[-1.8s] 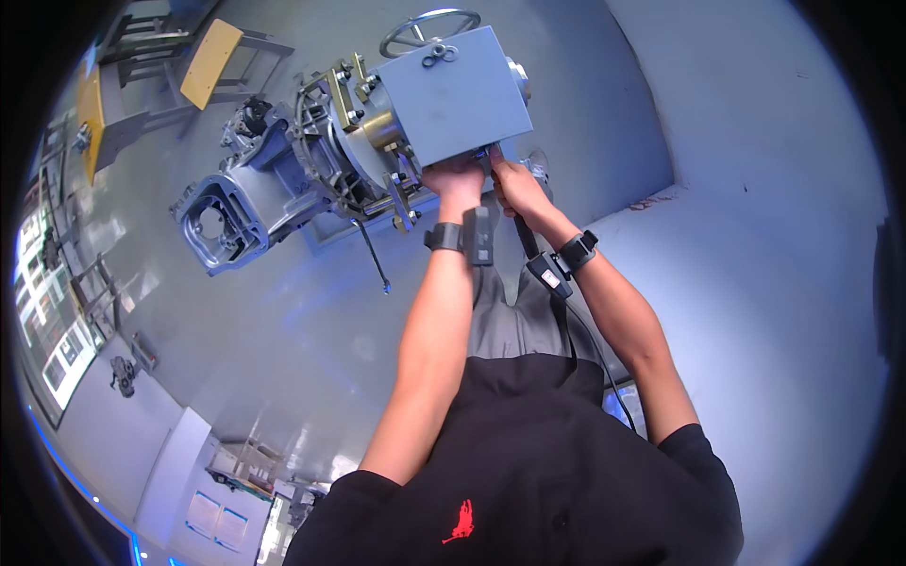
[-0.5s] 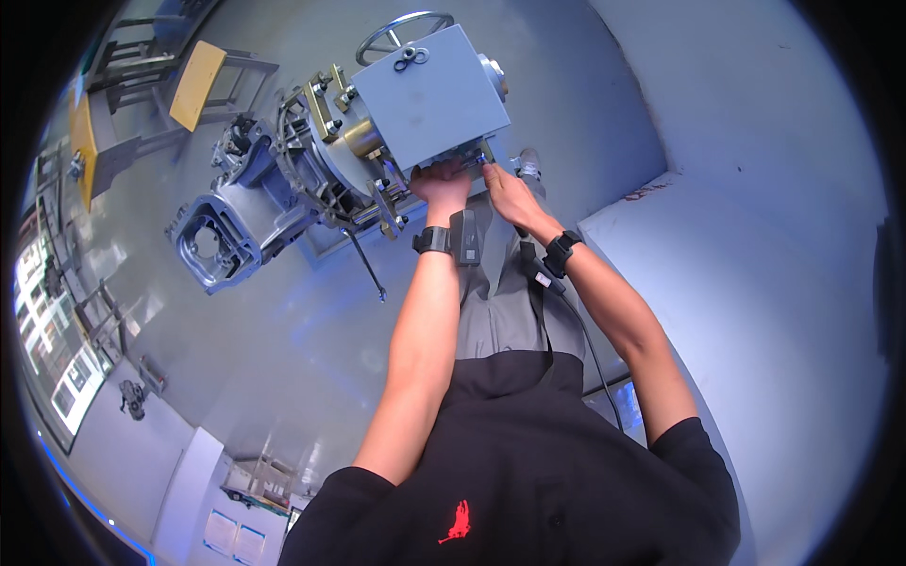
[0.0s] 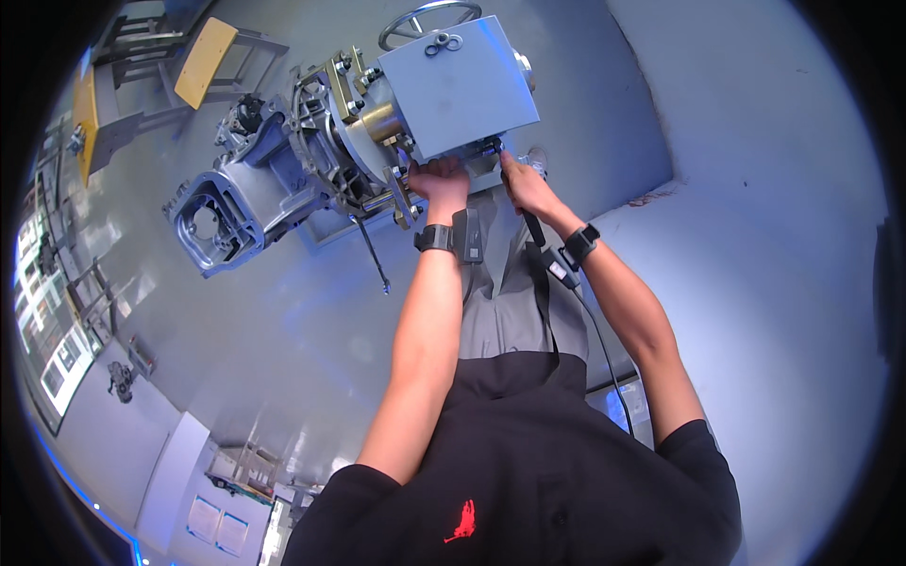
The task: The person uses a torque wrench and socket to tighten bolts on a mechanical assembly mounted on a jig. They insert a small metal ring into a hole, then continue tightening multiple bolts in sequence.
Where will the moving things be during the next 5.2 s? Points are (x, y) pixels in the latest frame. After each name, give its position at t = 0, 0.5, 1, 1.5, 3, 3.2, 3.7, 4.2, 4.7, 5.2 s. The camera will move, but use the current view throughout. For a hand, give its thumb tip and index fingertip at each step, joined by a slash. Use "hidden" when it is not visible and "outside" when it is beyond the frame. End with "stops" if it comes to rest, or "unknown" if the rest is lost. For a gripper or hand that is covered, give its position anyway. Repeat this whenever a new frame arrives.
ratchet wrench with socket extension: (504, 157) (511, 166) (517, 166) (523, 173) (512, 173) (515, 177) (527, 164) (515, 185) (513, 155) (506, 159)
left hand: (414, 157)/(427, 169) (416, 157)/(430, 171) (426, 156)/(432, 164) (416, 162)/(433, 160) (414, 163)/(424, 171) (419, 160)/(430, 169) (425, 161)/(435, 169) (428, 154)/(439, 168) (430, 163)/(443, 155) (369, 253)/(377, 260)
right hand: (508, 152)/(510, 185) (512, 162)/(508, 188) (518, 190)/(527, 186) (527, 214)/(544, 216) (502, 195)/(513, 210) (506, 202)/(522, 209) (511, 174)/(522, 194) (512, 193)/(524, 207) (508, 178)/(517, 185) (514, 162)/(521, 201)

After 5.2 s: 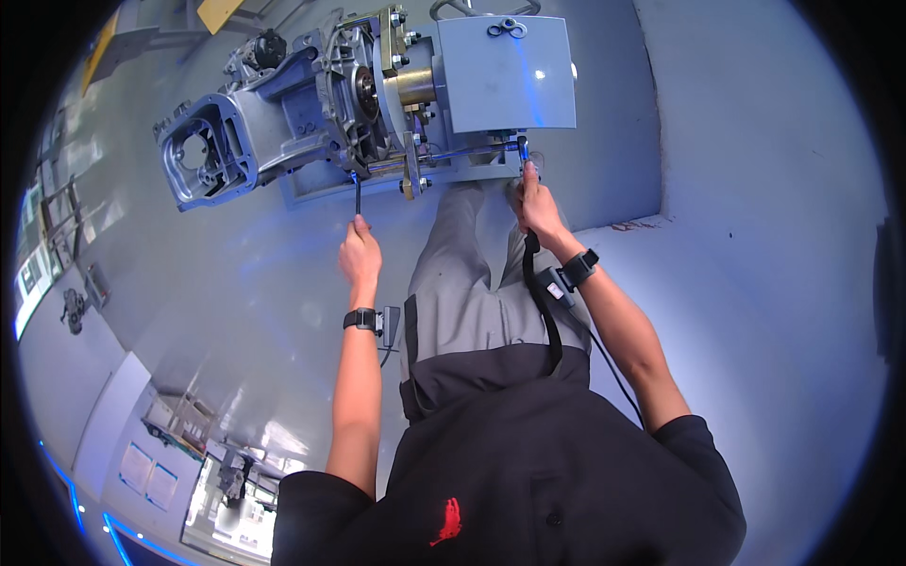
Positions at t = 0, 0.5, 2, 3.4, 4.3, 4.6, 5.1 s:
right hand: (533, 163)/(529, 202) (525, 163)/(519, 191) (531, 168)/(518, 196) (509, 178)/(516, 198) (530, 157)/(528, 197) (525, 161)/(515, 176) (533, 156)/(522, 201)

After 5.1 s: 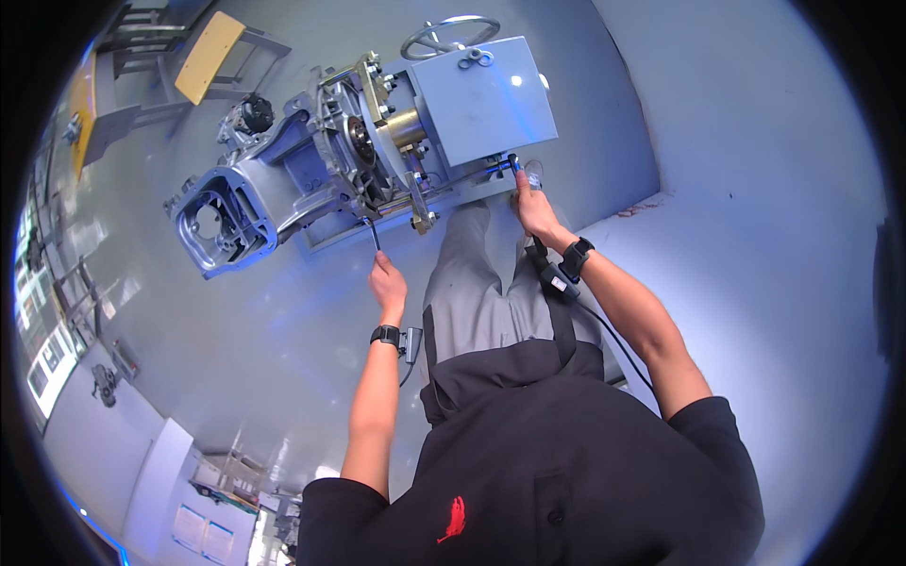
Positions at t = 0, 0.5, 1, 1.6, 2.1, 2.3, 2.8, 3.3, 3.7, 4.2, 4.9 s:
ratchet wrench with socket extension: (515, 168) (521, 164) (526, 170) (619, 167) (701, 82) (673, 39) outside outside outside outside (271, 12)
silver combination wrench: (377, 242) (385, 232) (392, 224) (393, 297) (556, 182) (574, 131) (463, 119) (466, 151) (475, 148) (497, 145) (497, 145)
left hand: (382, 251)/(391, 264) (391, 242)/(397, 247) (396, 230)/(396, 228) (401, 303)/(421, 317) (561, 200)/(561, 222) (585, 150)/(585, 172) (499, 126)/(499, 127) (499, 141)/(499, 152) (486, 104)/(484, 126) (472, 69)/(461, 84) (490, 97)/(488, 106)
right hand: (524, 170)/(523, 213) (528, 161)/(537, 201) (530, 166)/(542, 205) (622, 175)/(635, 198) (704, 97)/(705, 108) (680, 47)/(682, 62) outside outside outside outside (269, 2)/outside

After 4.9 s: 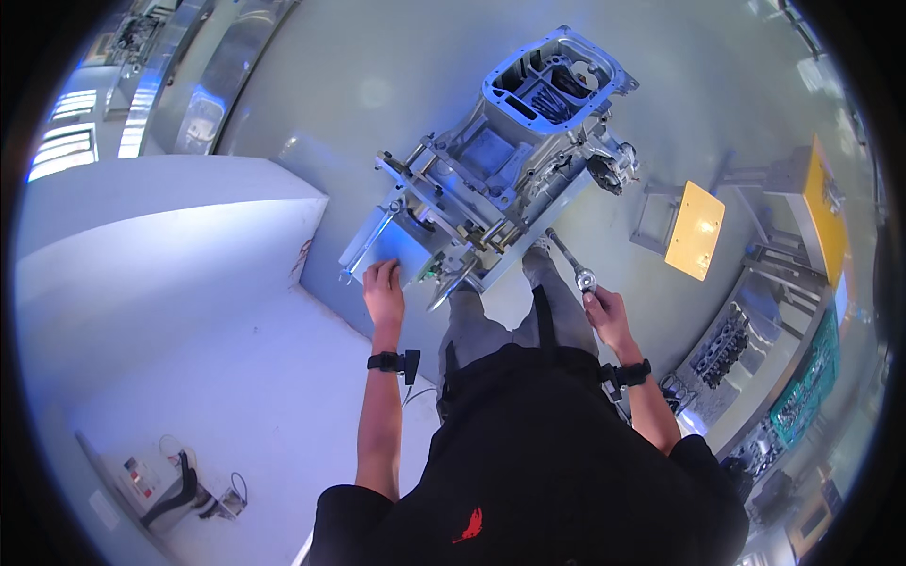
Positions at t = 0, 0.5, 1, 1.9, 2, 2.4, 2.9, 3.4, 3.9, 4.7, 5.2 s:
ratchet wrench with socket extension: (586, 282) (603, 255) (589, 250) (589, 260) (589, 260) (581, 265) (575, 272) (568, 272) (569, 265) (565, 278) (488, 310)
left hand: (398, 266)/(396, 259) (388, 289)/(382, 283) (393, 279)/(388, 271) (395, 278)/(388, 275) (395, 278)/(389, 275) (400, 281)/(391, 273) (401, 276)/(396, 270) (404, 277)/(401, 268) (404, 278)/(403, 269) (413, 276)/(409, 264) (399, 285)/(394, 271)
right hand: (587, 292)/(588, 305) (605, 263)/(605, 277) (593, 259)/(599, 272) (591, 269)/(598, 281) (591, 269)/(598, 281) (587, 273)/(596, 281) (581, 282)/(591, 289) (573, 281)/(585, 288) (574, 276)/(580, 284) (570, 288)/(583, 294) (505, 317)/(517, 303)

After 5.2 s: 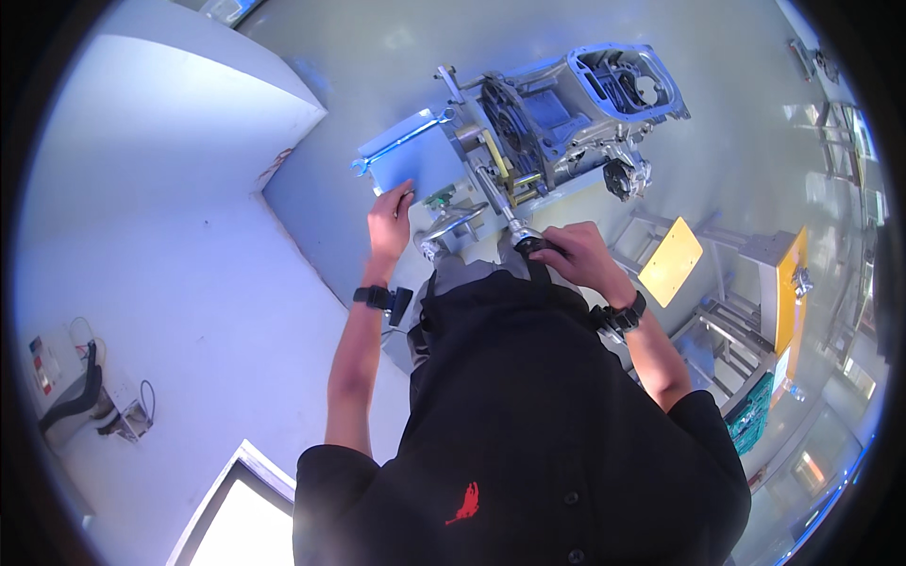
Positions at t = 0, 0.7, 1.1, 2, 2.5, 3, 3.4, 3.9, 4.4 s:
ratchet wrench with socket extension: (525, 241) (413, 181) stops
small metal nut and ring washers: hidden (357, 266) (368, 258) (406, 242) (440, 226) (496, 226) (537, 216) (555, 224) (604, 234)
left hand: (411, 198)/(412, 182) (354, 265)/(356, 252) (363, 259)/(365, 241) (400, 247)/(401, 225) (438, 234)/(438, 215) (493, 230)/(490, 213) (529, 223)/(522, 214) (536, 227)/(537, 218) (587, 235)/(586, 225)
right hand: (537, 254)/(550, 246) (431, 187)/(440, 177) (431, 190)/(436, 179) (426, 247)/(418, 227) (454, 239)/(458, 227) (515, 231)/(521, 223) (560, 221)/(563, 211) (580, 229)/(585, 217) (624, 240)/(634, 228)

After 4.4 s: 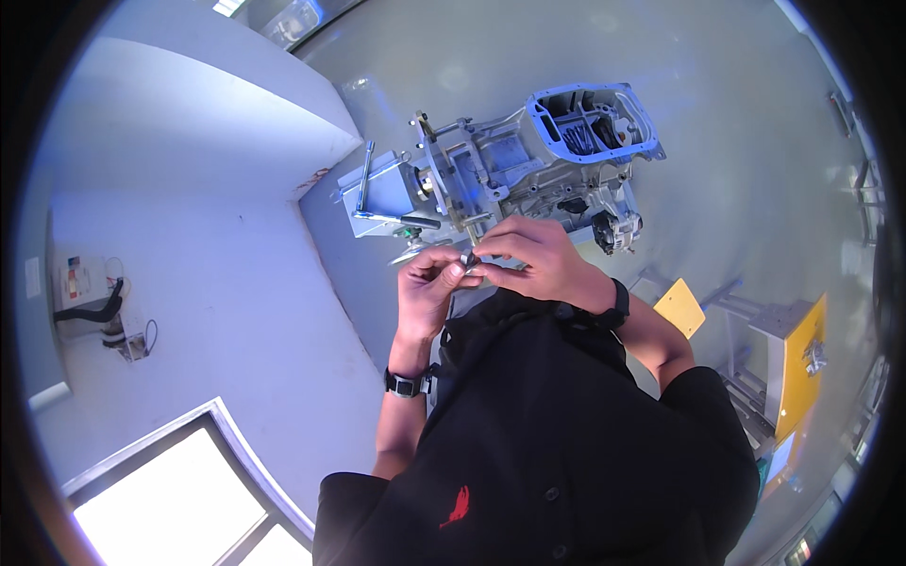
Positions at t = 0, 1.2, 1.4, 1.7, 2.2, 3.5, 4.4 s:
small metal nut and ring washers: (469, 260) (474, 258) (477, 267) (477, 269) (487, 266) (491, 281) (504, 273)
left hand: (457, 261)/(462, 252) (465, 260)/(469, 252) (464, 264)/(470, 256) (467, 271)/(472, 259) (480, 276)/(484, 263) (480, 274)/(491, 259) (491, 265)/(499, 263)
right hand: (485, 266)/(490, 253) (493, 268)/(492, 259) (494, 271)/(494, 261) (495, 272)/(494, 259) (501, 270)/(503, 256) (503, 289)/(507, 274) (514, 281)/(521, 268)

